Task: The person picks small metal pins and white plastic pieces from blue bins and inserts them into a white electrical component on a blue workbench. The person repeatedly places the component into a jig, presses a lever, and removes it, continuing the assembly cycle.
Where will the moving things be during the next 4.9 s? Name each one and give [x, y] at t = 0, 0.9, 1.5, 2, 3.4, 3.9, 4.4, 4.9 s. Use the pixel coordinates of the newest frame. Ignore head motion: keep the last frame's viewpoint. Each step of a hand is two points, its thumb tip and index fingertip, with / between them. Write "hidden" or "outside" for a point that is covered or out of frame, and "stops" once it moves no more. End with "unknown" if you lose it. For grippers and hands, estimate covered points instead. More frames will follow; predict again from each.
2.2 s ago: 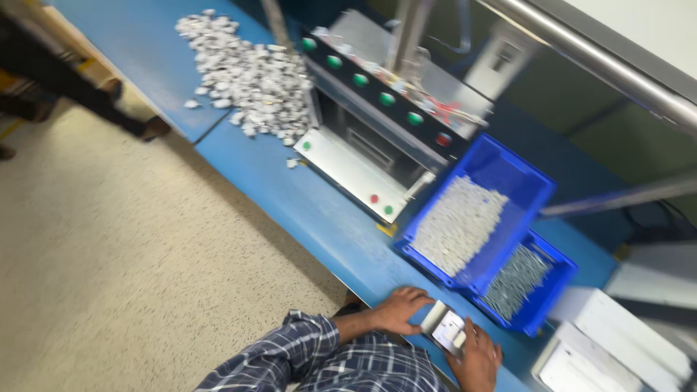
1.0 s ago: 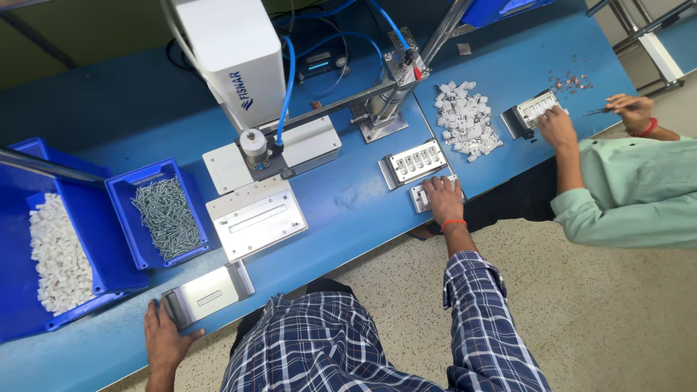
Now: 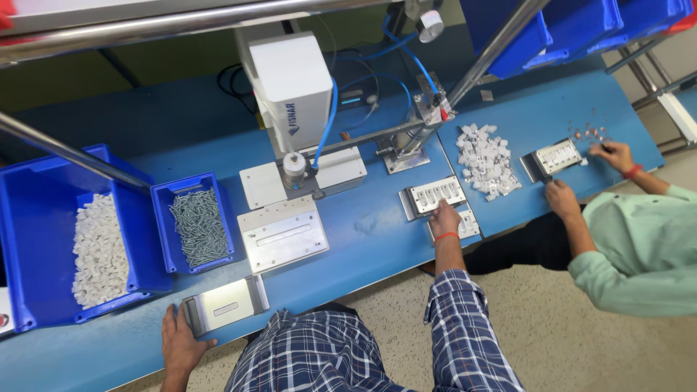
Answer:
white five-slot fixture plate with switch parts: [437, 195] [285, 241] [280, 245] [279, 239] stops
left hand: [216, 344]/[178, 305] [214, 351]/[179, 310] [212, 349]/[177, 308] [210, 347]/[175, 306] [205, 346]/[166, 310] [205, 351]/[162, 317] [211, 345]/[168, 315] [198, 357]/[181, 317]
right hand: [441, 195]/[439, 200] [295, 251]/[297, 253] [293, 255]/[291, 256] [306, 259]/[308, 254] [351, 176]/[349, 170] [356, 235]/[366, 222] [351, 235]/[366, 223] [345, 245]/[369, 226]

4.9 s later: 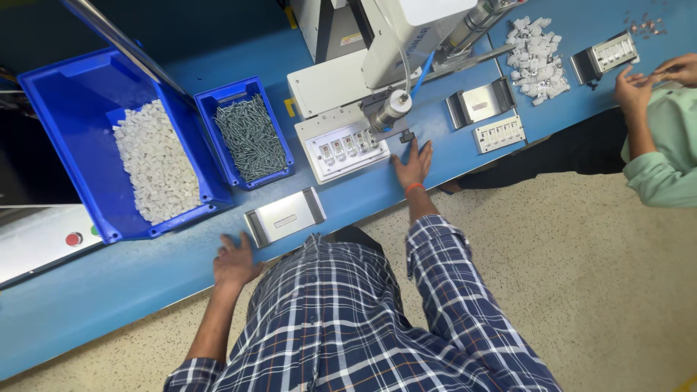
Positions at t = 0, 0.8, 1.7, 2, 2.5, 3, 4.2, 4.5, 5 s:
handful of small metal pins: hidden hidden [238, 142] [239, 141] [241, 139] [243, 147] [242, 142] [291, 177] [328, 192]
left hand: [264, 264]/[240, 230] [258, 146]/[259, 125] [219, 135]/[234, 133] [225, 132]/[235, 119] [228, 130]/[238, 127] [237, 132]/[241, 131] [244, 140]/[246, 131] [293, 175]/[299, 168] [327, 191]/[331, 183]
right hand: [390, 156]/[415, 136] [388, 177]/[413, 141] [384, 176]/[409, 139] [384, 177]/[408, 141] [384, 177]/[410, 140] [384, 177]/[409, 140] [385, 175]/[407, 142] [369, 191]/[374, 191] [334, 184]/[341, 186]

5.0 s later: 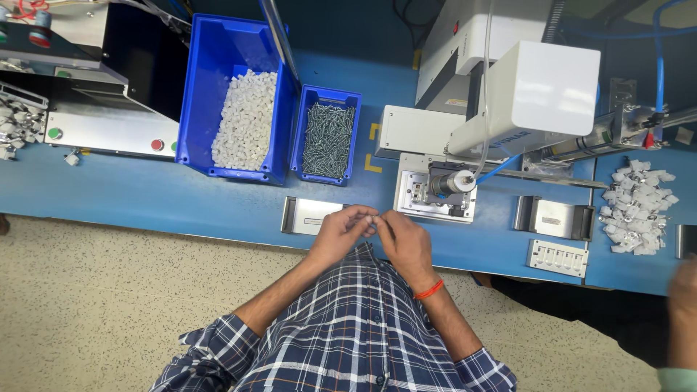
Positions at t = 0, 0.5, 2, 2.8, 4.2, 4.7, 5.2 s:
handful of small metal pins: [368, 221] [363, 212] [369, 214] [374, 218] [365, 216] [350, 210] [338, 221]
left hand: [368, 219]/[375, 214] [358, 202]/[366, 200] [363, 202]/[377, 199] [374, 215]/[385, 209] [362, 207]/[372, 203] [343, 204]/[353, 200] [334, 211]/[346, 203]
right hand: [377, 219]/[382, 223] [358, 236]/[360, 226] [368, 234]/[369, 224] [381, 224]/[383, 216] [399, 217]/[395, 216] [390, 212]/[385, 211] [346, 211]/[344, 195]

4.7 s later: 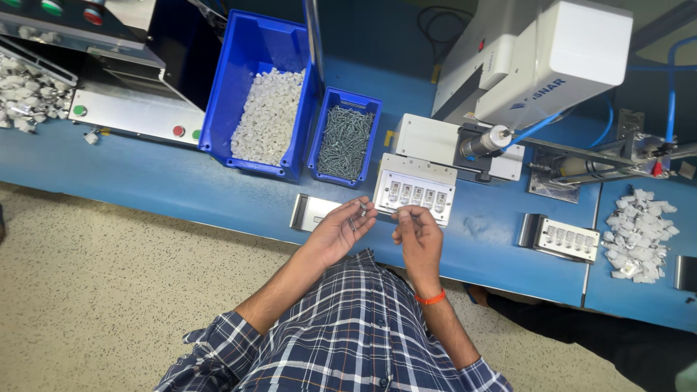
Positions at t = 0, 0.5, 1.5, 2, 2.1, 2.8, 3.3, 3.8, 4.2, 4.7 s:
handful of small metal pins: [362, 210] [349, 219] [389, 228] [394, 225] [394, 224] [387, 225] [376, 228] [387, 231] [382, 232] [375, 226]
left hand: [355, 204]/[365, 201] [346, 209]/[358, 203] [389, 228]/[395, 231] [394, 226]/[398, 229] [396, 225]/[400, 227] [395, 212]/[402, 215] [384, 216]/[392, 211] [395, 218]/[402, 217] [390, 220]/[403, 214] [381, 226]/[394, 210]
right hand: [403, 214]/[397, 213] [361, 208]/[360, 192] [396, 228]/[395, 223] [400, 225]/[401, 220] [401, 224]/[401, 219] [444, 206]/[448, 205] [438, 201]/[442, 200] [404, 223]/[405, 215] [437, 203]/[440, 199] [439, 201]/[442, 199]

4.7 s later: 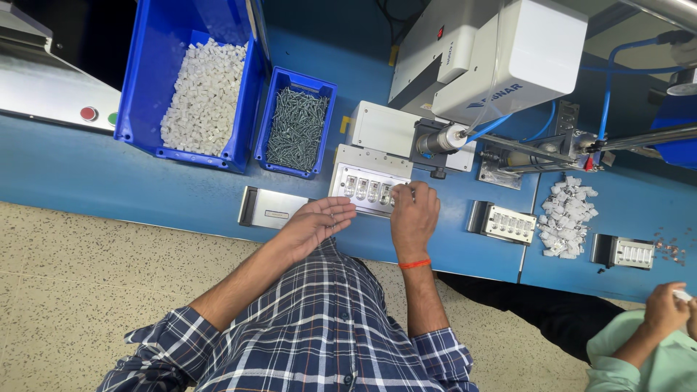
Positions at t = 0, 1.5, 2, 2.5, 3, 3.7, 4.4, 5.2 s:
handful of small metal pins: [328, 220] hidden hidden hidden [287, 220] [285, 222] [311, 213] [290, 222]

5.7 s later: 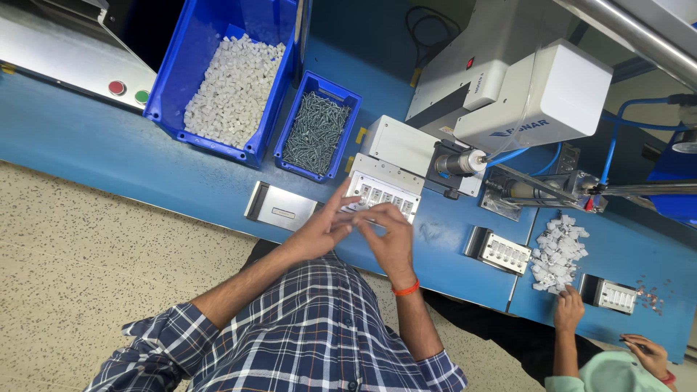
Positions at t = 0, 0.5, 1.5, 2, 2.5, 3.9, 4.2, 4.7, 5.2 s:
white five-slot fixture plate with switch parts: [386, 199] [386, 199] [386, 199] [381, 202] [380, 205] [291, 209] [285, 212] stops
handful of white plastic pieces: hidden hidden hidden hidden hidden hidden [242, 119] [232, 118] [249, 203]
left hand: [348, 227]/[347, 178] [327, 222]/[318, 187] [300, 244]/[289, 218] [246, 212]/[250, 187] [232, 205]/[242, 184] [255, 134]/[254, 124] [237, 100]/[242, 101] [237, 97]/[243, 105] [259, 175]/[259, 198]
right hand: [359, 221]/[359, 212] [368, 194]/[370, 190] [375, 193]/[376, 190] [370, 196]/[375, 193] [366, 207]/[378, 191] [283, 227]/[285, 194] [274, 233]/[283, 194] [289, 233]/[298, 215] [284, 220]/[287, 203]

